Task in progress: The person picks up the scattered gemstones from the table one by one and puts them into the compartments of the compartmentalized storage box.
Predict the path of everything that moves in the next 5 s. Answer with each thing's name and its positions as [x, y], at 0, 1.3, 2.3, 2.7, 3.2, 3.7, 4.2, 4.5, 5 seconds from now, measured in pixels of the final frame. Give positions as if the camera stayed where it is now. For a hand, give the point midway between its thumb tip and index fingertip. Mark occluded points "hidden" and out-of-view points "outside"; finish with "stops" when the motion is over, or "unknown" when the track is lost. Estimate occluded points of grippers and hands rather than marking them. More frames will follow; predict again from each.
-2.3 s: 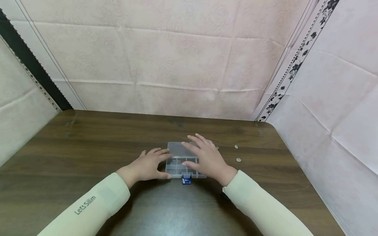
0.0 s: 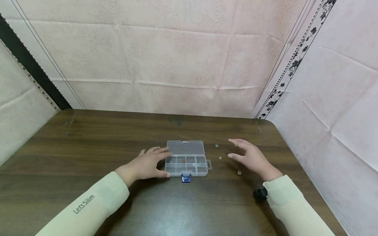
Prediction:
small round pale gemstone: [238, 157] [238, 157] [238, 157] [238, 157] [235, 155] [229, 151] [221, 149] [215, 149] [207, 148]
right hand: [228, 147] [233, 151] [233, 156] [233, 157] [232, 155] [227, 152] [219, 150] [214, 150] [206, 149]

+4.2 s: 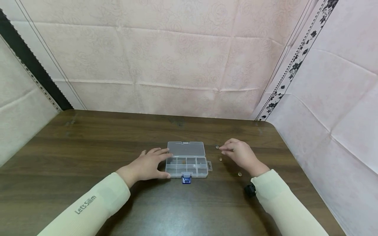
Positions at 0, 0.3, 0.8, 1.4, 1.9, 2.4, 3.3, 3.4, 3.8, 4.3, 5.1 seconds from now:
small round pale gemstone: [221, 150] [215, 150] [208, 149] [197, 149] [187, 151] [180, 155] hidden hidden hidden hidden hidden
right hand: [219, 151] [214, 151] [206, 150] [195, 151] [186, 153] [178, 157] [171, 161] [170, 161] [170, 160] [171, 150] [183, 151]

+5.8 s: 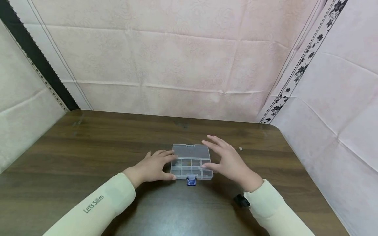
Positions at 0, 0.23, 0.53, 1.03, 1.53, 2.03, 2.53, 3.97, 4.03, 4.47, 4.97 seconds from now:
right hand: [201, 154] [206, 155] [211, 156] [221, 159] [228, 162] [232, 165] [237, 167] [240, 176] stops

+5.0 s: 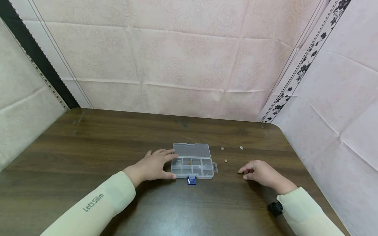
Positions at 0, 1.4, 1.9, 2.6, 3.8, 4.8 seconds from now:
small round yellowish gemstone: [244, 175] [232, 158] [226, 156] [214, 155] [195, 157] [180, 164]
right hand: [239, 176] [230, 159] [224, 157] [212, 155] [192, 158] [178, 166]

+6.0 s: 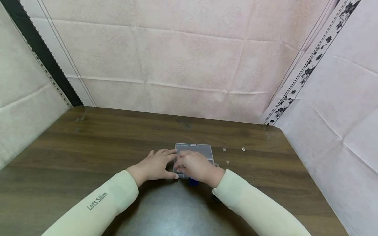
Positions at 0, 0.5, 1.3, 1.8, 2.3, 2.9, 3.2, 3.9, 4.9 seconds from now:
right hand: [174, 171] [174, 167] [185, 155] [196, 150] [207, 148] [220, 145] [225, 144] [233, 143] [239, 145]

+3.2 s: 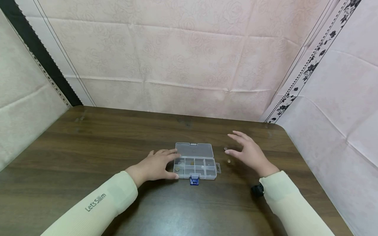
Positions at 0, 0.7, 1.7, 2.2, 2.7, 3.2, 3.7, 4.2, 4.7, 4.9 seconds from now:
right hand: [226, 143] [234, 142] [241, 144] [243, 145] [242, 147] stops

